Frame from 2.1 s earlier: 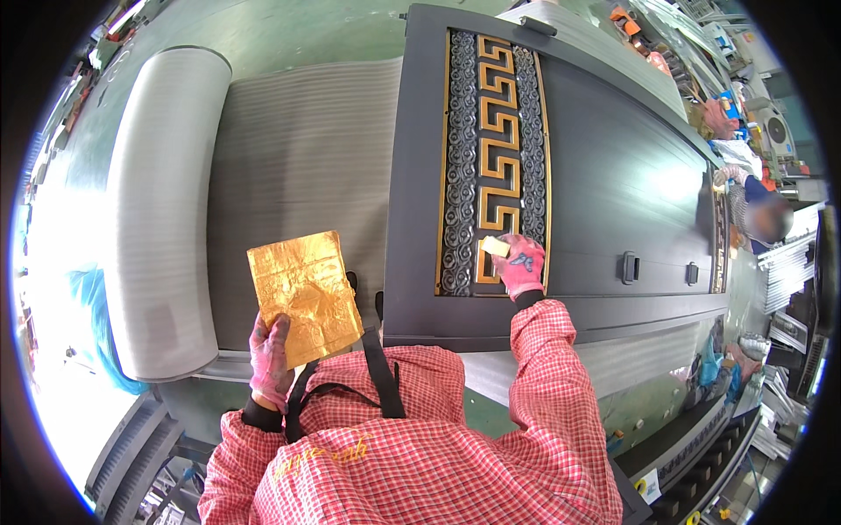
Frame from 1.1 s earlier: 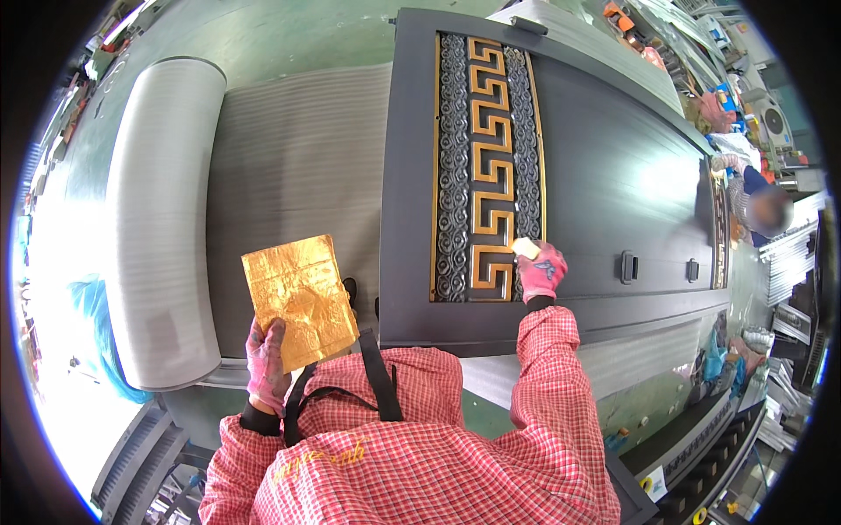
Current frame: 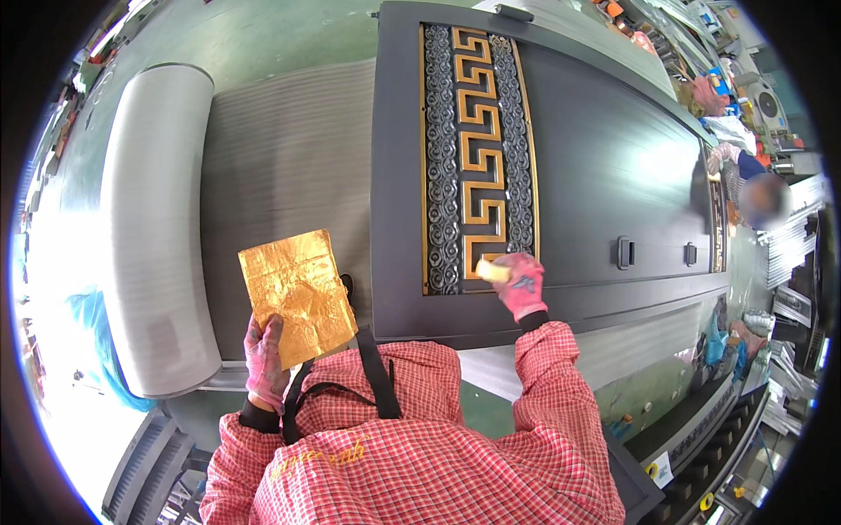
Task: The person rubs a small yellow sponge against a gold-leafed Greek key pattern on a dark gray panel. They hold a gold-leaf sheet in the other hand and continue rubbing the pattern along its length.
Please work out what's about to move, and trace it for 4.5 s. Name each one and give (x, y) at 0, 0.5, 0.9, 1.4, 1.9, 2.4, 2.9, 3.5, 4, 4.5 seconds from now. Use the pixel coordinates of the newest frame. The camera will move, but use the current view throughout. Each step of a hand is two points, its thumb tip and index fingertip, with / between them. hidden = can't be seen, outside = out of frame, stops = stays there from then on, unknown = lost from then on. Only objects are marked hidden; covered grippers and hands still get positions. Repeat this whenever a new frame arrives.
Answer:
small yellow sponge: (493, 272) (491, 279) (507, 275) (523, 231) (503, 202) (519, 204) (513, 239) (511, 219) (505, 206) (476, 215)
right hand: (500, 272)/(504, 263) (498, 276)/(506, 267) (509, 280)/(514, 269) (516, 240)/(528, 227) (501, 210)/(509, 195) (514, 215)/(522, 203) (518, 241)/(520, 229) (516, 222)/(521, 210) (501, 215)/(505, 201) (486, 216)/(483, 201)

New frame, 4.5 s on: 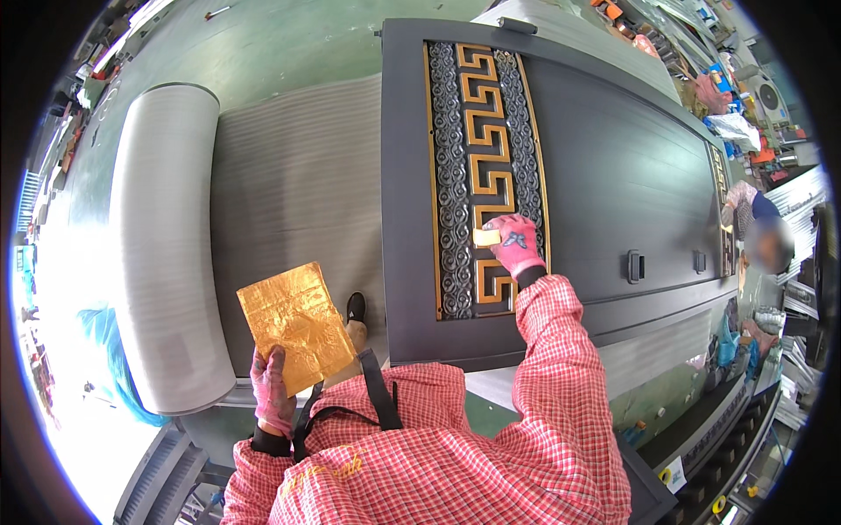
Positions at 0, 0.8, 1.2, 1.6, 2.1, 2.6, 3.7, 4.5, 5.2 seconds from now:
small yellow sponge: (486, 238) (487, 211) (487, 213) (498, 234) (495, 244) (550, 239) (518, 217) (492, 231) (487, 205)
gold-leaf sheet: (296, 327) (296, 328) (296, 327) (299, 328) (299, 328) (295, 314) (268, 183) (307, 152) (294, 160)
left hand: (278, 350)/(275, 335) (277, 350)/(276, 336) (277, 350)/(276, 336) (280, 349)/(278, 335) (280, 349)/(277, 335) (273, 332)/(272, 318) (241, 190)/(246, 183) (281, 150)/(282, 147) (268, 164)/(268, 159)
right hand: (497, 238)/(493, 223) (495, 214)/(493, 201) (492, 221)/(492, 208) (500, 244)/(498, 230) (505, 246)/(509, 233) (538, 243)/(548, 233) (497, 221)/(511, 218) (500, 229)/(512, 224) (495, 207)/(502, 197)

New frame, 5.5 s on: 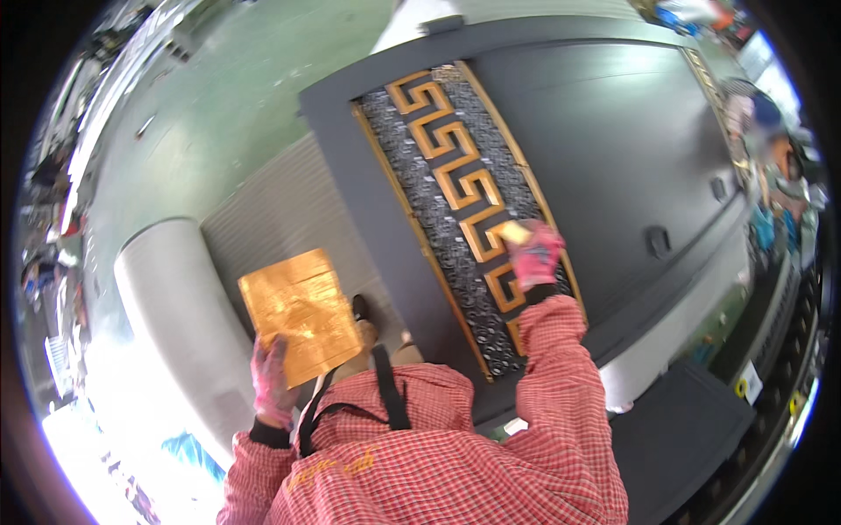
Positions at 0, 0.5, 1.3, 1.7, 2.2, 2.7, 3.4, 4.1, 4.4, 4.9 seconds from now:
small yellow sponge: (511, 232) (378, 298) (500, 243) (532, 220) (505, 245) (519, 247) (528, 256) (488, 248) (498, 226) (490, 219)
gold-leaf sheet: (300, 316) (343, 304) (274, 330) (265, 343) (264, 343) (265, 344) (264, 345) (257, 352) (255, 353) (255, 345)
left hand: (282, 334)/(281, 321) (324, 324)/(323, 303) (253, 348)/(252, 336) (245, 363)/(245, 352) (245, 362)/(245, 351) (245, 362)/(246, 351) (246, 366)/(245, 354) (241, 374)/(240, 362) (239, 373)/(238, 360) (238, 366)/(238, 354)
right hand: (508, 241)/(521, 228) (380, 306)/(371, 286) (504, 247)/(513, 233) (519, 230)/(530, 219) (508, 247)/(516, 233) (514, 251)/(522, 237) (513, 264)/(525, 249) (493, 253)/(494, 233) (491, 241)/(494, 224) (489, 229)/(491, 214)

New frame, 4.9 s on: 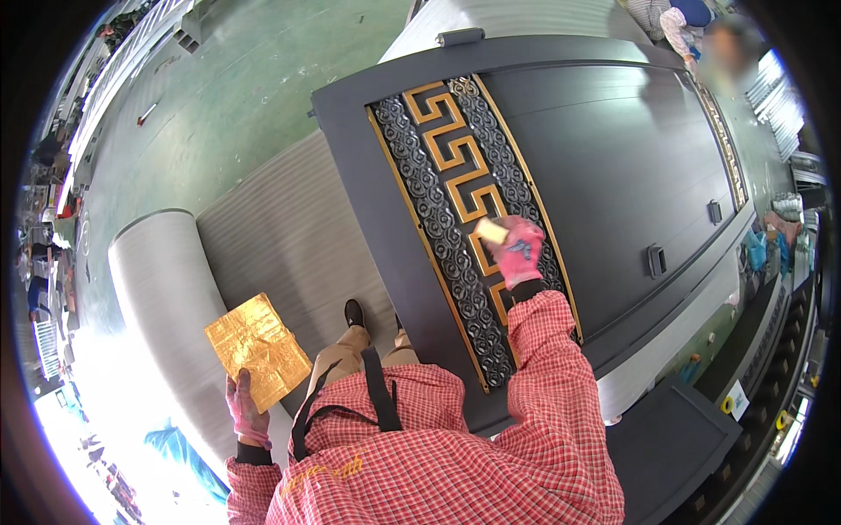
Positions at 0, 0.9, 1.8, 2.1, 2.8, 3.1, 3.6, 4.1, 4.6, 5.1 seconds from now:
small yellow sponge: (491, 231) (526, 217) (507, 222) (505, 219) (497, 204) (486, 207) (509, 194) (501, 210) (510, 227) (477, 229)
gold-leaf sheet: (259, 350) (246, 333) (216, 263) (223, 258) (228, 263) stops
left hand: (242, 372)/(241, 359) (229, 353)/(227, 342) (196, 275)/(199, 268) (201, 270)/(205, 263) (206, 277)/(209, 269) (206, 277)/(208, 271) (207, 280)/(209, 273) stops
right hand: (491, 241)/(492, 227) (513, 231)/(522, 216) (495, 230)/(502, 214) (491, 227)/(498, 213) (492, 216)/(494, 200) (494, 212)/(497, 195) (499, 203)/(502, 190) (494, 221)/(496, 207) (515, 226)/(522, 214) (484, 231)/(484, 214)

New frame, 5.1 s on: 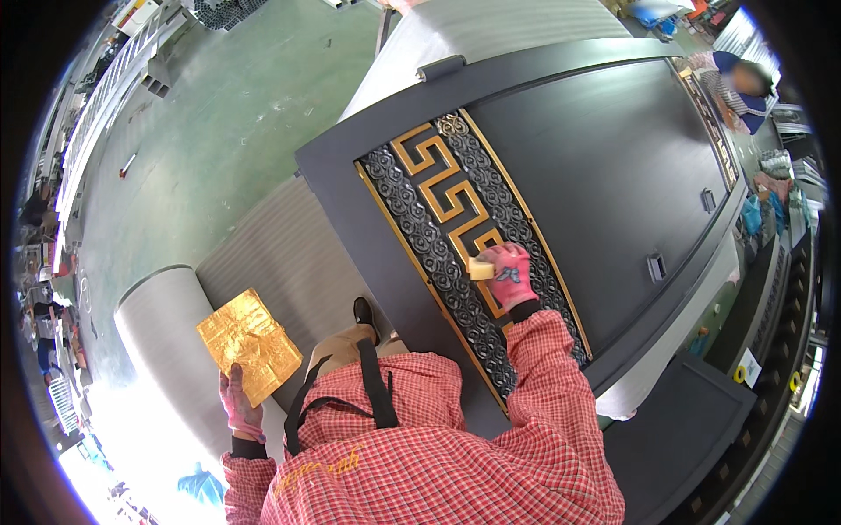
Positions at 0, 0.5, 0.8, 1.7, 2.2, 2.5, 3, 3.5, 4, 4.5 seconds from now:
small yellow sponge: (481, 269) (472, 237) (469, 233) (508, 214) (460, 211) (470, 203) (473, 215) (463, 229) (459, 208) (477, 196)
gold-leaf sheet: (250, 346) (248, 348) (248, 352) (246, 348) (243, 339) (236, 337) (217, 293) (213, 276) (222, 278) (221, 283)
left hand: (233, 367)/(231, 356) (233, 368)/(231, 357) (233, 370)/(230, 361) (229, 367)/(229, 357) (227, 359)/(226, 349) (220, 355)/(220, 346) (201, 307)/(202, 300) (195, 288)/(197, 282) (202, 291)/(204, 285) (201, 296)/(202, 292)
right hand: (488, 270)/(487, 255) (473, 249)/(470, 231) (473, 247)/(470, 231) (496, 219)/(506, 207) (459, 217)/(463, 203) (463, 217)/(468, 202) (468, 228)/(470, 210) (467, 231)/(469, 218) (466, 207)/(471, 194) (480, 199)/(485, 188)

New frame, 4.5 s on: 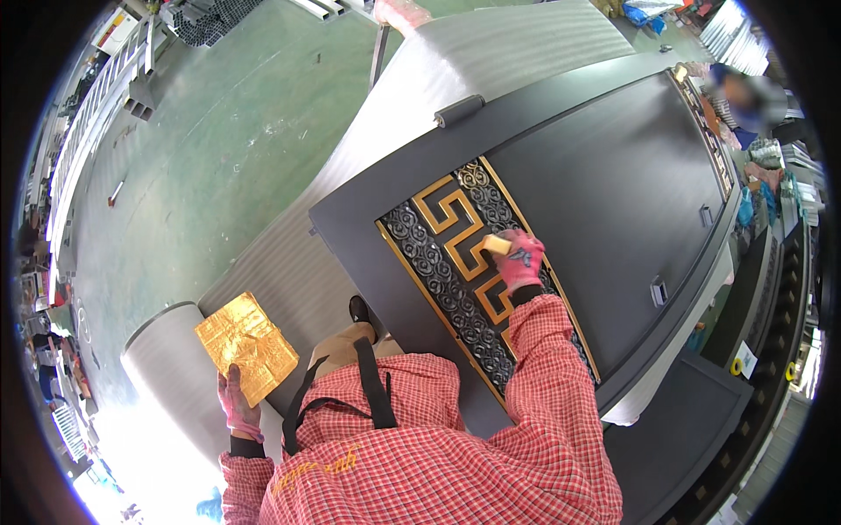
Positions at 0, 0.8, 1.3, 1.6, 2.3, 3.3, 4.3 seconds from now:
small yellow sponge: (497, 244) (491, 224) (497, 209) (481, 213) (460, 202) (466, 180) (429, 195)
right hand: (500, 247)/(504, 236) (488, 229)/(496, 215) (493, 220)/(493, 204) (489, 217)/(484, 202) (467, 203)/(463, 190) (458, 189)/(469, 180) (430, 205)/(439, 192)

